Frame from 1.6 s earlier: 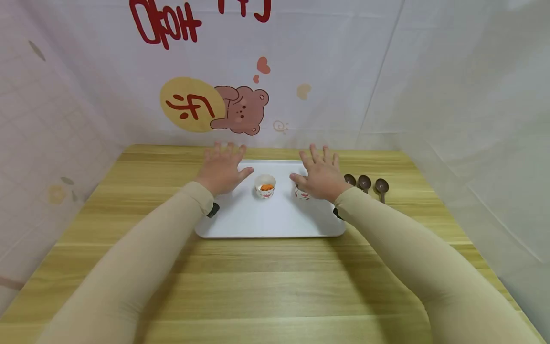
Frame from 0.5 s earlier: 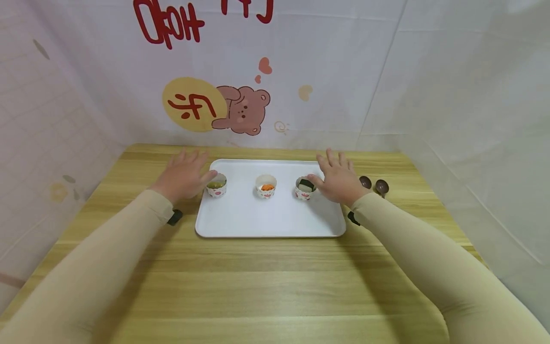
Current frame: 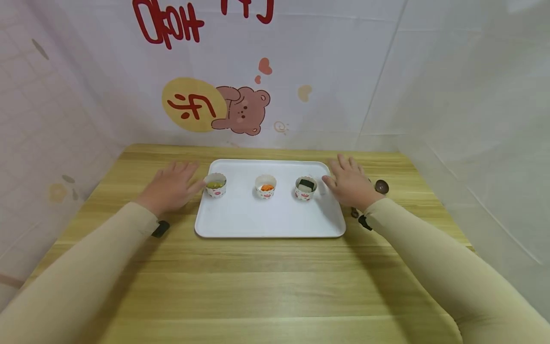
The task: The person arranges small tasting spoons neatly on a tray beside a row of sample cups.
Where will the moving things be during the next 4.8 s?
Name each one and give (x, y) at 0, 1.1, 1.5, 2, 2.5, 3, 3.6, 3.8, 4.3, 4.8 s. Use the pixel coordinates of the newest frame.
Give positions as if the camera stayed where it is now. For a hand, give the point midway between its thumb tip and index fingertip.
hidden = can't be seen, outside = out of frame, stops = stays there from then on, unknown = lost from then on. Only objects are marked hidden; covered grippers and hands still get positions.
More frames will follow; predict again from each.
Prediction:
left hand: (202, 173) (203, 207) stops
right hand: (327, 168) (365, 183) (371, 187) (380, 201) (383, 208) (384, 210) stops

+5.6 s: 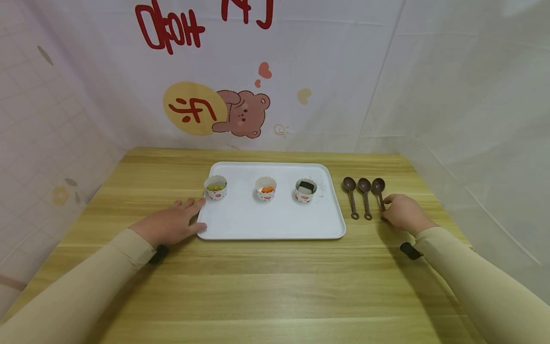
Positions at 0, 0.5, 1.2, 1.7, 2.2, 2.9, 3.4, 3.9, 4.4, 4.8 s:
brown plastic spoon: (380, 196) (377, 188) (358, 180) (343, 179) (317, 180) (284, 185) (267, 188) (254, 193) (245, 197) (241, 200)
right hand: (387, 209) (381, 203) (363, 197) (349, 197) (321, 198) (288, 205) (270, 210) (257, 215) (246, 217) (242, 220)

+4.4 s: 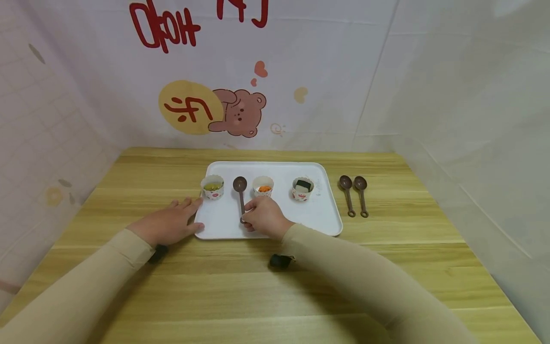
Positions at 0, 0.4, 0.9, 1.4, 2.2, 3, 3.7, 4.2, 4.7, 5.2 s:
right hand: (243, 217) (239, 219) (238, 219) (238, 220) (237, 221) (238, 223) (247, 201) (285, 181) (315, 181) (334, 183)

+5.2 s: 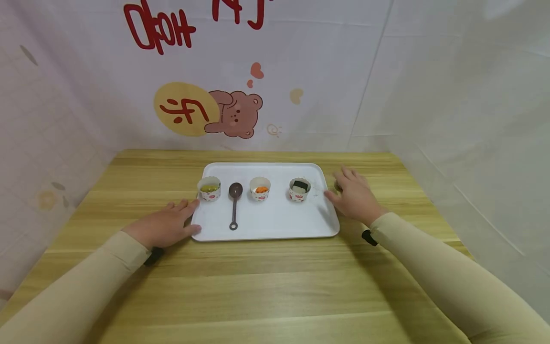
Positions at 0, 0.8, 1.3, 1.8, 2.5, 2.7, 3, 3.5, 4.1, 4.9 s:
brown plastic spoon: (358, 194) (358, 194) (358, 194) (359, 194) (359, 194) (359, 194) (360, 193) (359, 193) (356, 184) (336, 177)
right hand: (331, 184) (354, 196) (360, 204) (360, 204) (364, 213) (364, 213) (364, 212) (367, 211) (362, 203) (341, 198)

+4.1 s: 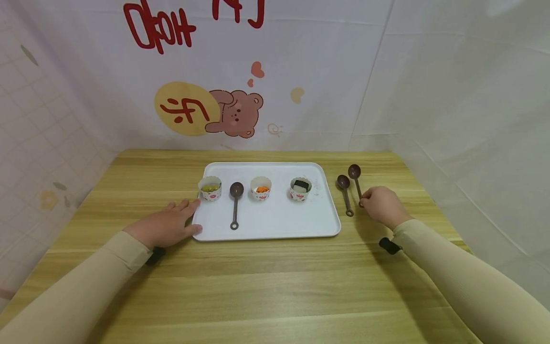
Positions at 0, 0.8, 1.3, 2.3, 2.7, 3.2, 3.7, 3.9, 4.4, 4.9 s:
brown plastic spoon: (358, 183) (336, 176) (321, 178) (289, 190) (284, 195) (283, 198) stops
right hand: (363, 203) (343, 197) (326, 201) (295, 214) (290, 219) (289, 222) stops

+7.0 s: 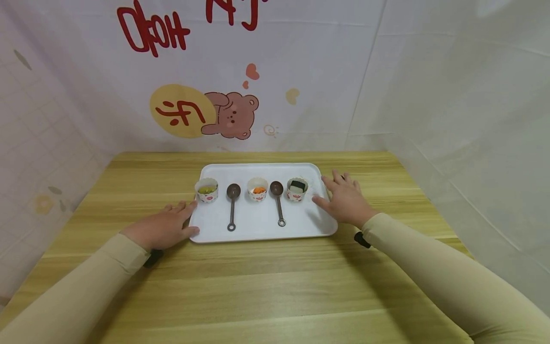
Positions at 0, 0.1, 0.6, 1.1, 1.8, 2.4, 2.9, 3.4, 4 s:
right hand: (319, 188) (321, 188) (327, 189) (335, 190) (343, 197) (347, 211) stops

